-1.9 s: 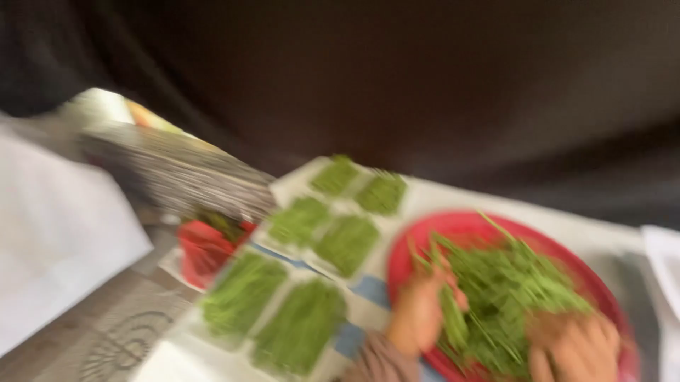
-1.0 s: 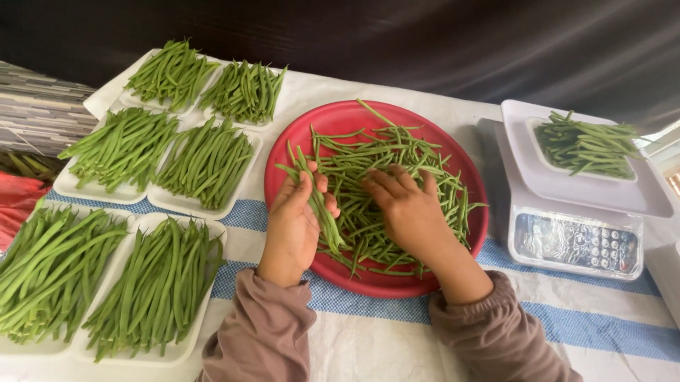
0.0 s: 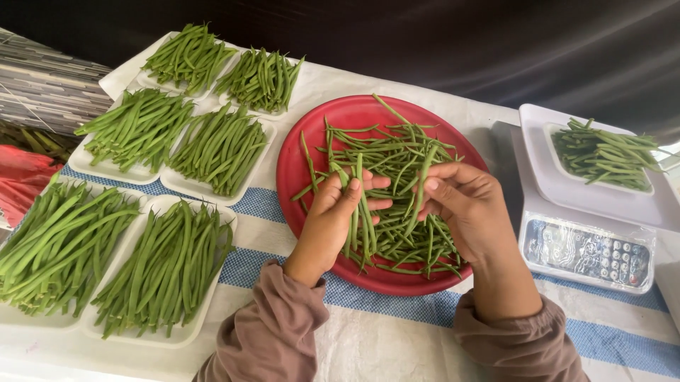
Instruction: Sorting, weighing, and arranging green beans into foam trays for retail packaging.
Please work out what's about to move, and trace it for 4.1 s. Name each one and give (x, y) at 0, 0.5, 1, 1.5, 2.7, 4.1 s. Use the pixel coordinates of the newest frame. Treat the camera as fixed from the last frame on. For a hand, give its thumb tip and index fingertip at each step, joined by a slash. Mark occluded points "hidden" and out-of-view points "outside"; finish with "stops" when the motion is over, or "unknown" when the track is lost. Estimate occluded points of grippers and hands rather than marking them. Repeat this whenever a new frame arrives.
handful of green beans: (359, 215) (373, 223) (338, 206) (344, 210) (386, 210) (386, 212)
left hand: (356, 180)/(371, 178) (373, 193)/(383, 187) (327, 173)/(337, 170) (334, 176)/(345, 174) (380, 198)/(384, 189) (384, 204)/(385, 195)
right hand: (425, 183)/(420, 175) (399, 195)/(393, 189) (468, 162)/(465, 154) (414, 189)/(399, 183) (389, 206)/(395, 197) (394, 222)/(382, 216)

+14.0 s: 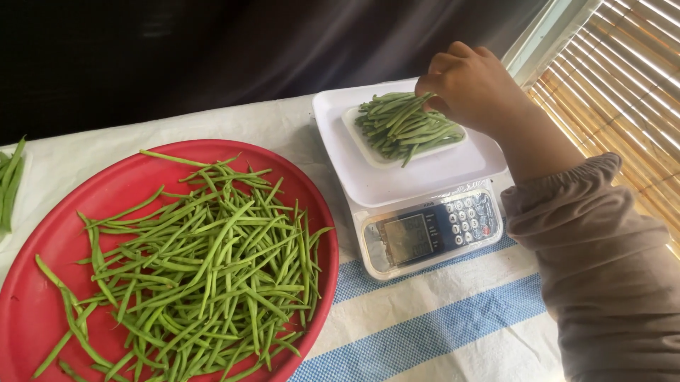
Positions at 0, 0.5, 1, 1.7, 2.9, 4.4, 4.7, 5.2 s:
small bunch of green beans: hidden hidden hidden hidden hidden (35, 334) (44, 347) (102, 370)
right hand: (426, 109)/(420, 92) (419, 104)/(412, 101) outside (162, 351)/(217, 335) (267, 257)/(261, 229) (171, 280)/(155, 286) (176, 283)/(172, 262) outside

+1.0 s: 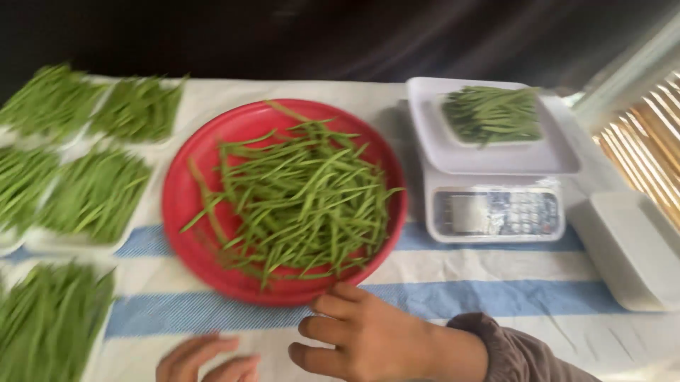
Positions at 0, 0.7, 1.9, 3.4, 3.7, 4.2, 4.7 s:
small bunch of green beans: hidden hidden hidden (219, 179) (225, 188) (249, 217) (243, 213)
right hand: (303, 364)/(289, 359) (315, 192)/(345, 198) (363, 180)/(361, 160) (304, 170)/(294, 170) (306, 173)/(310, 156) (266, 218)/(250, 229) (292, 197)/(273, 189)

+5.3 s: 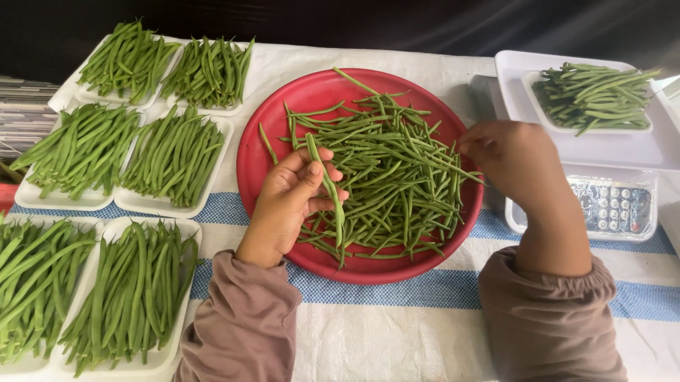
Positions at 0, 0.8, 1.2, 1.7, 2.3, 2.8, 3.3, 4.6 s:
small bunch of green beans: (330, 189) (330, 191) (352, 207) (365, 216) (344, 177) (500, 94) (605, 73) hidden
left hand: (320, 164)/(330, 158) (323, 161)/(332, 160) (353, 178)/(362, 180) (375, 195)/(379, 194) (351, 181)/(355, 173) (345, 183)/(343, 148) (337, 177)/(335, 153) (320, 175)/(318, 152)
right hand: (471, 147)/(460, 149) (458, 132)/(456, 125) (402, 177)/(389, 177) (375, 173)/(365, 171) (364, 186)/(348, 169) (518, 98)/(505, 90) (627, 64)/(617, 63) outside

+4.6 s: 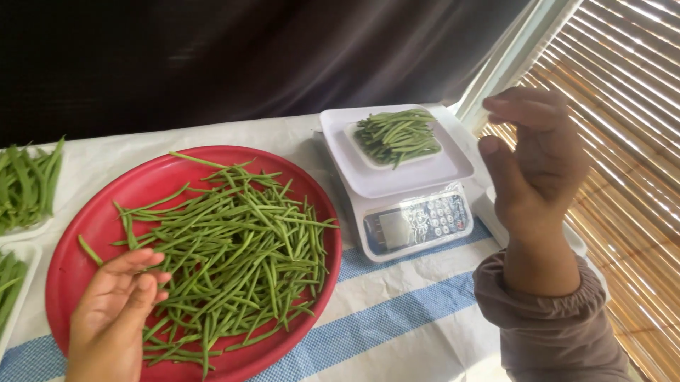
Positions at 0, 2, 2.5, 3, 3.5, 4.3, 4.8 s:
foam tray of green beans: (395, 138) (395, 138) (395, 138) (395, 138) (403, 142) (418, 134) (438, 267)
right hand: (489, 130)/(494, 109) (642, 158)/(675, 145) (617, 150)/(646, 132) (474, 143)/(456, 153) (460, 134)/(444, 160) (497, 133)/(474, 131) (533, 302)/(501, 265)

